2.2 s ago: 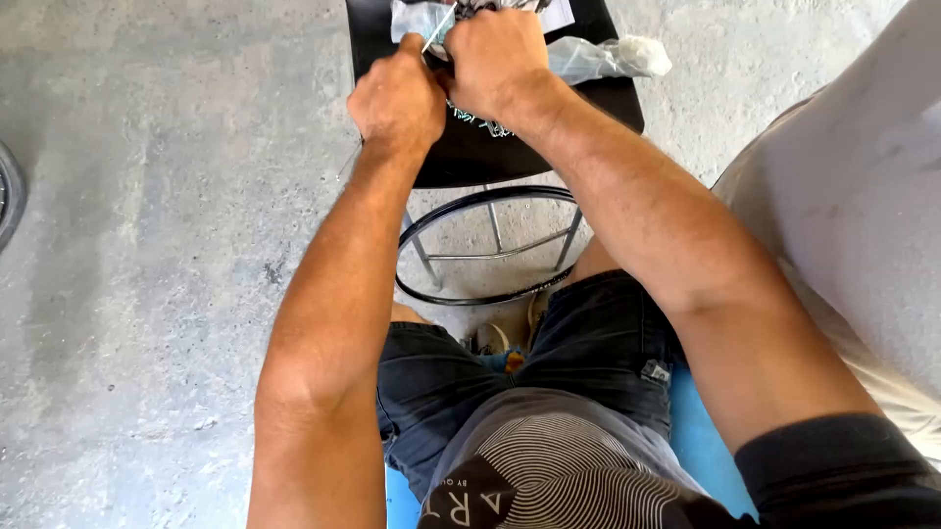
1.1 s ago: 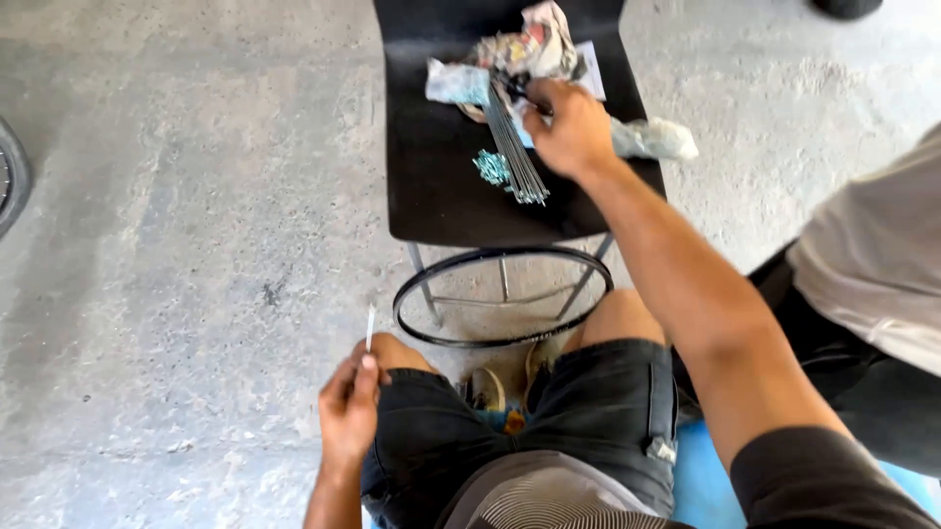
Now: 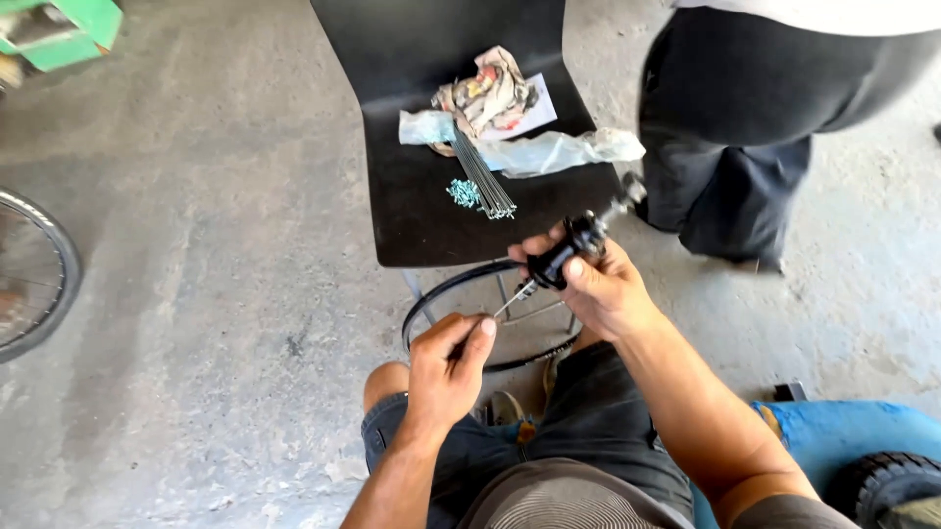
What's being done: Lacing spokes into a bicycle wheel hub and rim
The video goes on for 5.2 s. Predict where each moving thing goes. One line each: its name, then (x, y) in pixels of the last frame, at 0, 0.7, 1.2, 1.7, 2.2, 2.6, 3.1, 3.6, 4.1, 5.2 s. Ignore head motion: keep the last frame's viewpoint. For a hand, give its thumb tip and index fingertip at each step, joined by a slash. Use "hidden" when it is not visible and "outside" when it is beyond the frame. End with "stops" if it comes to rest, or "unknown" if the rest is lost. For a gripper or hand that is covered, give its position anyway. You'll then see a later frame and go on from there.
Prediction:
black bicycle wheel hub: (568, 251) (588, 275) (521, 337) (491, 394) (499, 381) (489, 373) (492, 370) hidden hidden hidden
black and silver bicycle rim: (496, 316) (496, 316) (496, 316) (496, 316) (496, 316) (496, 316) (496, 316) (496, 316) (497, 326) (456, 352)
single silver spoke: (497, 313) (504, 321) (477, 378) (449, 388) (440, 362) (421, 343) (419, 361) (416, 380) (433, 401) hidden
left hand: (486, 322)/(497, 327) (492, 341)/(503, 337) (483, 380)/(482, 384) (467, 427)/(463, 422) (437, 351)/(447, 347) (409, 354)/(439, 347) (445, 351)/(460, 383) (410, 381)/(437, 414) (419, 421)/(446, 448) (455, 408)/(472, 416)
right hand: (566, 264)/(551, 232) (559, 303)/(534, 270) (498, 358)/(492, 339) (480, 425)/(478, 409) (480, 412)/(478, 396) (484, 400)/(489, 392) (489, 371)/(492, 378) (518, 299)/(519, 264) (491, 328)/(504, 313) (487, 330)/(505, 325)

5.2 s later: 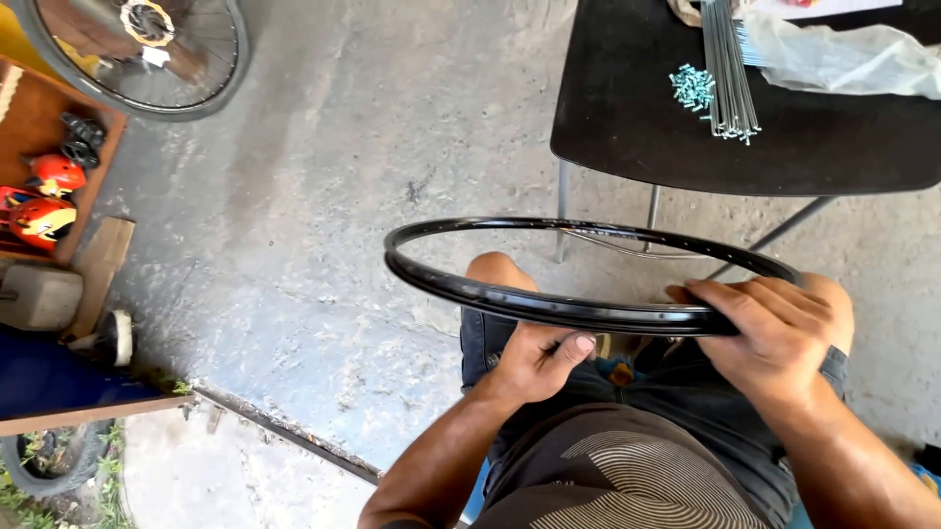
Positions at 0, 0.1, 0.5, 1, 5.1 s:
black and silver bicycle rim: (595, 276) (606, 277) (637, 293) (637, 299) (688, 132)
left hand: (586, 344)/(595, 354) (577, 339)/(587, 353) (552, 327)/(571, 340) (590, 330)/(566, 354) unknown
right hand: (667, 283)/(693, 287) (684, 278)/(708, 292) (805, 294)/(810, 304) (801, 313)/(821, 318) unknown

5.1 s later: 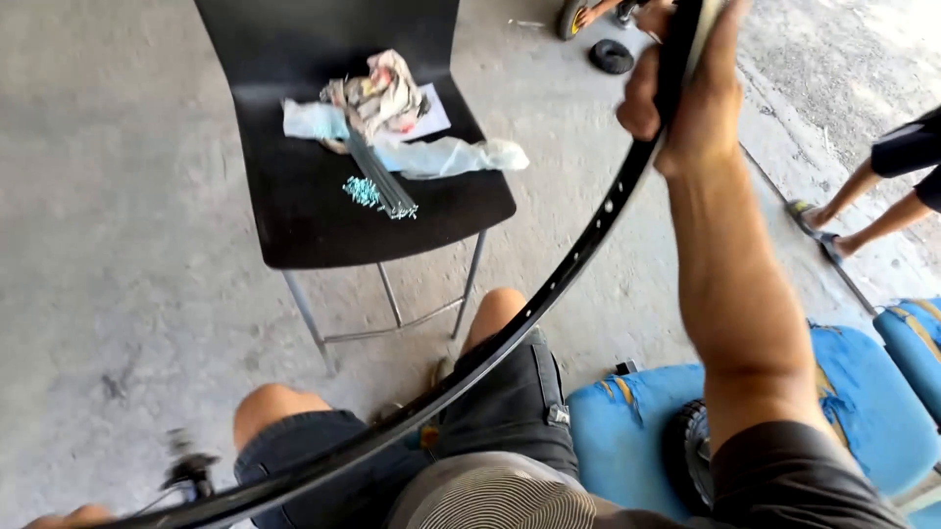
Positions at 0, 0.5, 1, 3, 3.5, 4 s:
black and silver bicycle rim: (368, 220) (466, 328) (508, 259) (637, 312) (460, 102) (327, 269)
right hand: (737, 14)/(632, 29) (676, 216)/(631, 211) (645, 265)/(594, 258) (632, 244)/(606, 236) (711, 196)/(692, 182) (630, 181)/(634, 122)

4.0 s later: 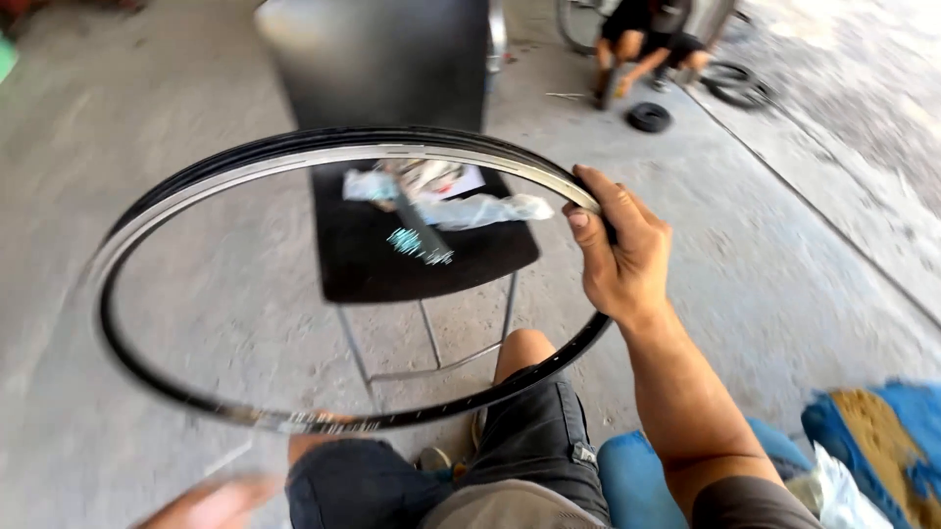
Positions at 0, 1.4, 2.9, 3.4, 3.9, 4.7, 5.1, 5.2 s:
black and silver bicycle rim: (353, 279) (281, 314) (384, 335) (389, 322) (404, 325) (415, 339) stops
single silver spoke: hidden (513, 222) hidden hidden (446, 304) (460, 307) stops
left hand: (278, 462)/(313, 454) (504, 233)/(520, 262) (404, 330)/(423, 342) (398, 320)/(424, 330) (440, 307)/(466, 315) (450, 308)/(479, 313) stops
right hand: (576, 213)/(582, 170) (550, 193)/(544, 159) (409, 235)/(408, 237) (398, 230)/(396, 230) (461, 263)/(451, 249) (479, 271)/(465, 260) (481, 271)/(465, 266) (479, 277)/(458, 283)

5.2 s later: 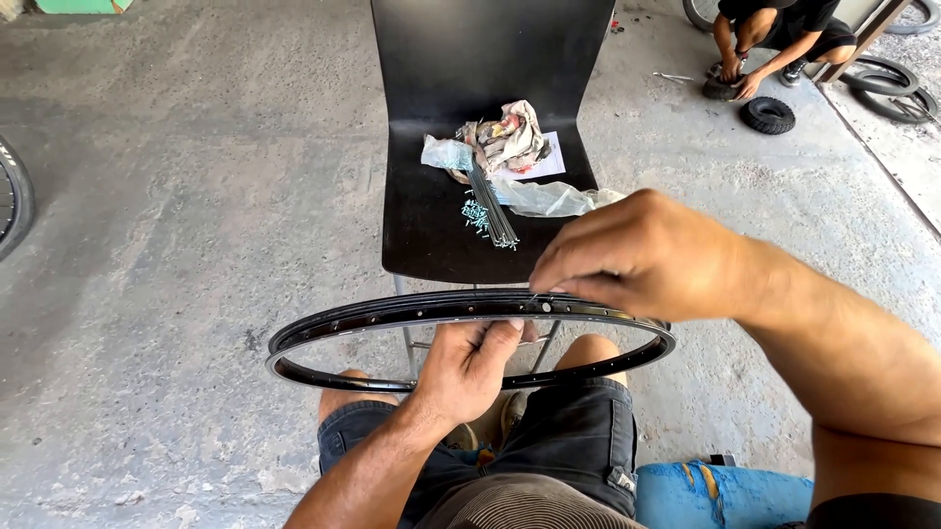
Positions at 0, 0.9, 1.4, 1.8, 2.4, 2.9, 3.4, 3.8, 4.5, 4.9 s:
black bicycle wheel hub: hidden hidden hidden hidden (439, 428) (507, 347) (500, 379) (518, 364) (506, 349) (499, 334)
black and silver bicycle rim: (470, 341) (466, 345) (460, 346) (457, 349) (474, 343) (487, 324) (484, 288) (465, 269) (471, 249) (482, 233)
single silver spoke: (523, 317) (508, 312) (504, 303) (502, 294) (507, 292) (510, 290) (478, 286) (476, 250) (487, 231) (493, 234)
left hand: (512, 317)/(541, 327) (498, 318)/(521, 338) (496, 307)/(517, 331) (490, 300)/(516, 324) (490, 270)/(524, 314) (499, 310)/(526, 327) (492, 243)/(501, 234) (500, 219)/(511, 214) (495, 186)/(493, 172) (326, 373)/(315, 342)
right hand: (553, 293)/(528, 296) (524, 287)/(503, 261) (507, 264)/(469, 244) (492, 254)/(451, 219) (473, 221)/(434, 178) (531, 373)/(525, 357) (484, 362)/(481, 373) (504, 343)/(496, 352) (508, 368)/(478, 342) (477, 355)/(475, 324)

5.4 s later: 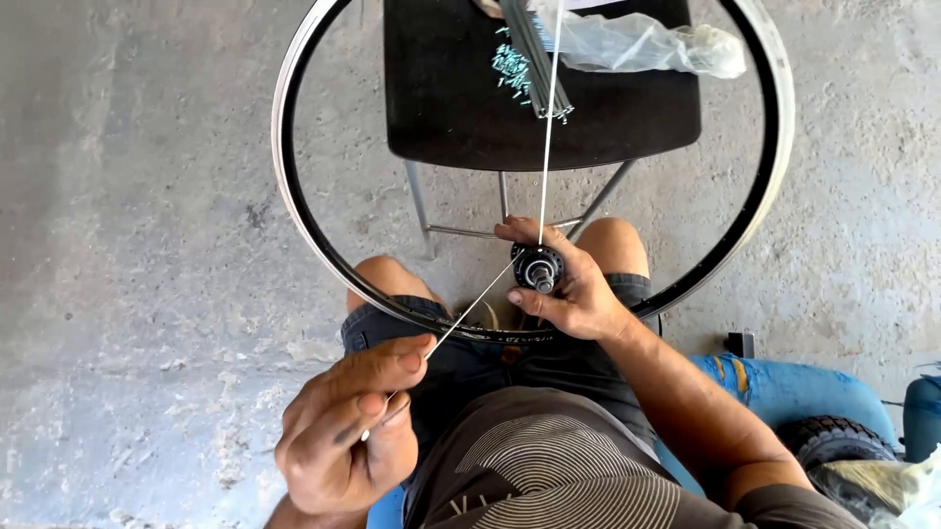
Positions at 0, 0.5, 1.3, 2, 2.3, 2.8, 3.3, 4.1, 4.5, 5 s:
black bicycle wheel hub: (538, 269) (540, 274) (576, 284) (598, 282) (595, 273) (582, 265) (571, 266) (579, 281) (576, 289) (567, 268)
black and silver bicycle rim: (532, 118) (537, 119) (553, 124) (580, 141) (578, 140) (563, 145) (546, 129) (559, 125) (555, 127) (554, 138)
single silver spoke: (550, 118) (550, 122) (557, 115) (567, 120) (565, 115) (562, 103) (556, 123) (560, 130) (550, 121) (552, 119)
single silver spoke: (444, 339) (483, 355) (523, 302) hidden hidden hidden (523, 288) hidden hidden hidden
small bunch of silver spokes: hidden hidden hidden hidden (581, 29) (396, 75) (441, 378) (370, 271) (685, 259) (620, 189)
left hand: (393, 406)/(376, 399) (443, 451)/(430, 432) (537, 251)/(545, 234) (559, 107)/(558, 110) (583, 60)/(591, 53) (285, 26)/(278, 17) (436, 330)/(433, 295) (443, 273)/(445, 264) (651, 300)/(670, 257) (594, 285)/(622, 161)
right hand: (513, 295)/(516, 221) (513, 300)/(518, 230) (555, 321)/(539, 244) (575, 317)/(563, 247) (571, 309)/(560, 238) (561, 295)/(544, 232) (549, 297)/(531, 240) (553, 313)/(536, 260) (549, 321)/(538, 261) (554, 305)/(534, 247)

